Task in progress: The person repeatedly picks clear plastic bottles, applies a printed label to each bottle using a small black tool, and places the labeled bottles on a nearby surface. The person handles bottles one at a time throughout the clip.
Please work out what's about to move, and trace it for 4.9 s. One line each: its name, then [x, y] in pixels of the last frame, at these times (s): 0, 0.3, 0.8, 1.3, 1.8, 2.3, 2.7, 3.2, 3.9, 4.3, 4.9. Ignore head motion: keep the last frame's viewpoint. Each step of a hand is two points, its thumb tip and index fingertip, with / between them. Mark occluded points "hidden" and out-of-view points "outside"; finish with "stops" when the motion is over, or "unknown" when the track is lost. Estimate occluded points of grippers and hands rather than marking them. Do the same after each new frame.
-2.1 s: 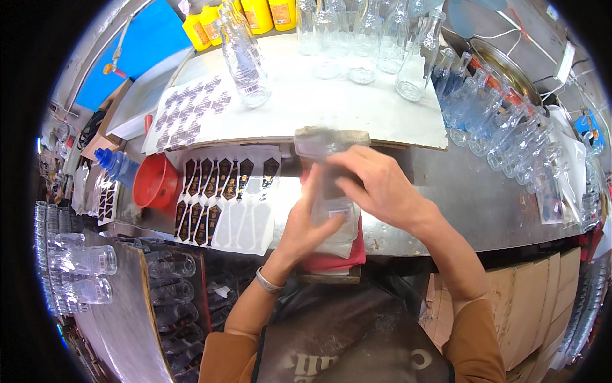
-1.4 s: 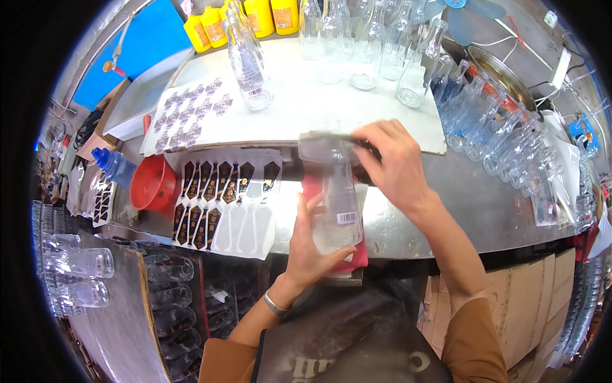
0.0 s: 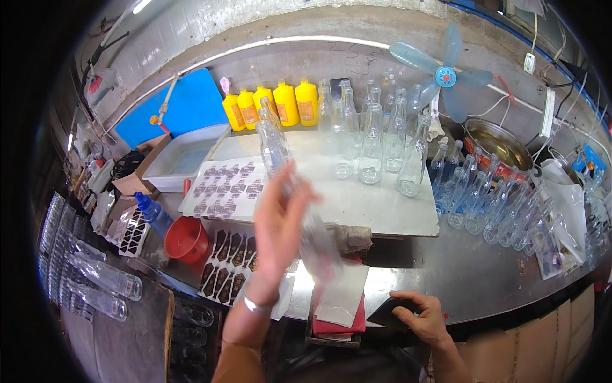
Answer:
clear bottle with barcode label: [314, 239] [299, 152] [300, 143] stops
clear bottle: [344, 142] [344, 142] [344, 142] [328, 242] [334, 278] [337, 276] stops
black squeegee card: [388, 313] [393, 302] [397, 296] hidden hidden hidden hidden hidden hidden hidden [390, 337]
black tie-shaped label: [287, 255] [287, 255] [287, 255] [287, 255] [287, 255] [287, 255] [287, 255] [287, 255] [265, 293] [263, 311] [344, 279]
left hand: [306, 191]/[293, 163] [300, 110]/[289, 97] [336, 111]/[310, 93] [307, 175]/[320, 162] [323, 293]/[316, 263] [328, 308]/[320, 275] [310, 293]/[302, 268] [258, 314]/[244, 297] [284, 314]/[266, 292] [270, 326]/[272, 319] [334, 295]/[344, 282]
right hand: [392, 312]/[390, 297] [399, 298]/[397, 284] [402, 293]/[401, 280] [372, 264]/[360, 259] [336, 275]/[338, 263] [348, 308]/[352, 287] [363, 311]/[366, 288] [389, 308]/[388, 299] [386, 311]/[385, 302] [386, 312]/[386, 303] [380, 311]/[381, 302]

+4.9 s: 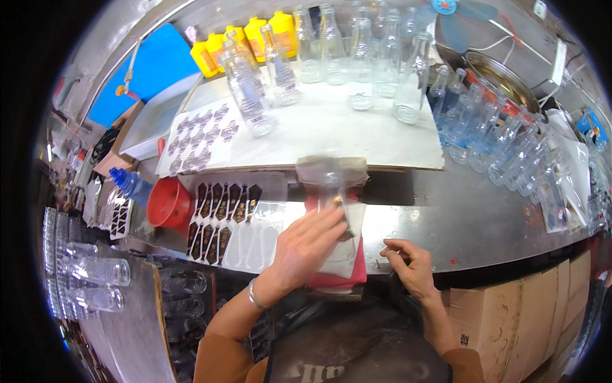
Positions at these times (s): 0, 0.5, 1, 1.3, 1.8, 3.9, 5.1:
black squeegee card: [397, 285] [447, 245] stops
sheet of barcode decals: hidden hidden hidden hidden hidden [148, 72] [206, 143]
left hand: [332, 240]/[343, 224] [410, 215]/[414, 200] [515, 219]/[524, 215] [508, 220]/[511, 217] [455, 197]/[458, 193] [81, 82]/[81, 81] [165, 159]/[169, 161]
right hand: [385, 255]/[385, 244] [446, 220]/[457, 209] [592, 279]/[588, 278] [590, 283]/[587, 282] [603, 283]/[601, 282] [213, 96]/[207, 98] [226, 128]/[236, 120]

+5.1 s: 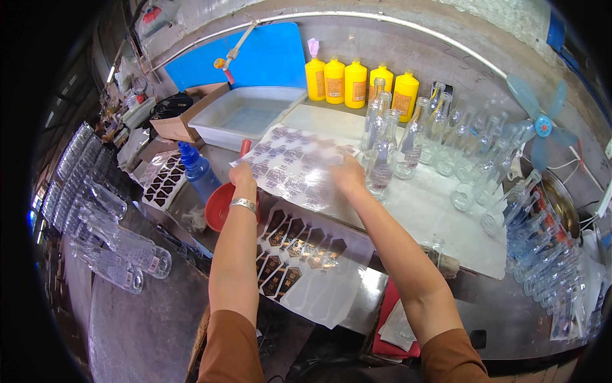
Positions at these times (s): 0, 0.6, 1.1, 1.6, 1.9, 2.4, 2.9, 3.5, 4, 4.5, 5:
black squeegee card: [478, 339] [478, 339] [474, 338] [471, 341] [470, 344] [452, 335] [424, 345] [426, 344] [439, 320] [435, 311] [435, 310]
left hand: [244, 158]/[245, 160] [315, 190]/[303, 171] [413, 315]/[419, 284] [418, 309]/[427, 278] [419, 306]/[427, 275] [415, 309]/[415, 269] [405, 318]/[402, 285] [403, 313]/[402, 286] [407, 301]/[411, 271] [414, 302]/[423, 275] [413, 302]/[423, 275]
right hand: [331, 166]/[341, 162] [478, 260]/[479, 253] [470, 340]/[484, 329] [470, 342]/[483, 332] [474, 340]/[477, 332] [451, 308]/[440, 307] [417, 319]/[422, 299] [419, 317]/[423, 297] [437, 289]/[430, 281] [427, 277]/[423, 278] [430, 274]/[423, 279]

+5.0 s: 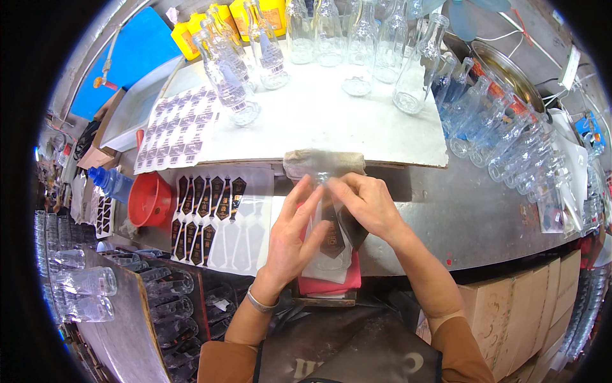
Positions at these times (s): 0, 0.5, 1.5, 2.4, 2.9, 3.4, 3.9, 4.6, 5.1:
black squeegee card: [354, 228] [363, 196] [349, 154] [334, 164] [346, 173] [371, 286] [366, 278] [362, 270] [359, 265]
left hand: [324, 224]/[320, 188] [323, 223]/[320, 186] [326, 223]/[306, 173] [334, 249]/[294, 185] [324, 268]/[292, 211] [322, 270]/[298, 216] [321, 246]/[322, 213] [316, 235]/[313, 200] [323, 217]/[326, 181]
right hand: [329, 183]/[335, 191] [364, 193]/[361, 169] [352, 157]/[345, 136] [343, 165]/[332, 148] [345, 183]/[338, 170] [369, 285]/[359, 278] [337, 241]/[344, 224] [341, 235]/[345, 220] [328, 232]/[343, 216]

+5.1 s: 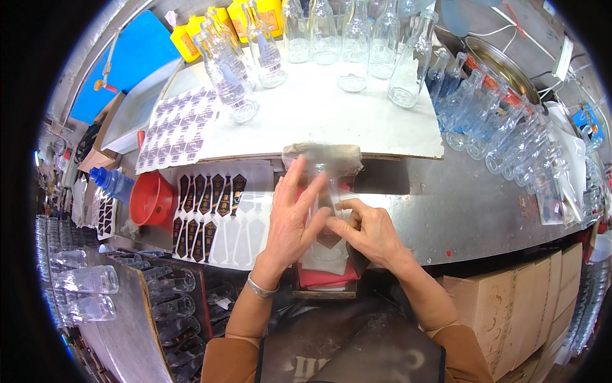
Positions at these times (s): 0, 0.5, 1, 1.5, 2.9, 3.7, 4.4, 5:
clear bottle: [326, 206] [326, 204] [327, 207] [325, 207] [250, 110] [244, 100] stops
clear bottle: [411, 66] [411, 66] [411, 66] [411, 66] [411, 66] [411, 66] [364, 134] [325, 204]
black squeegee card: [358, 257] [366, 205] hidden hidden [306, 86] [300, 88] [429, 144] hidden
black tie-shaped label: [327, 223] [329, 220] [333, 221] [328, 223] [254, 133] [249, 114] stops
left hand: [321, 210]/[323, 174] [328, 231]/[299, 178] [338, 260]/[292, 192] [333, 266]/[296, 206] [233, 213]/[231, 177] [269, 205]/[268, 181] [317, 215]/[294, 160] [320, 237]/[307, 200]
right hand: [327, 224]/[341, 209] [368, 195]/[364, 180] [325, 192]/[315, 181] [346, 279]/[336, 273] [250, 52]/[279, 51] [252, 47]/[283, 22] [378, 62]/[379, 43] [342, 248]/[345, 218]

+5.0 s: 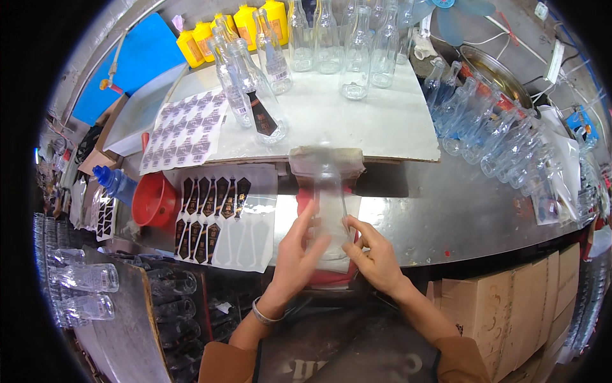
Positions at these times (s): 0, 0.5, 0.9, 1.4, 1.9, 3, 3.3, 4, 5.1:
black tie-shaped label: [242, 192] [242, 192] [244, 217] [241, 247] [235, 260] [225, 248] hidden hidden [336, 223]
left hand: [325, 237]/[312, 201] [325, 239]/[316, 207] [265, 247]/[243, 223] [273, 273]/[262, 246] [237, 275]/[236, 269] [204, 248]/[211, 247] [120, 189]/[125, 191] [147, 176]/[149, 182] [331, 241]/[335, 218]
right hand: [345, 248]/[348, 219] [347, 255]/[350, 226] [384, 237]/[382, 219] [393, 239]/[389, 228] [398, 239]/[392, 232] [393, 239]/[388, 234] [395, 234]/[389, 228] [398, 222]/[393, 219] [357, 205]/[353, 196]

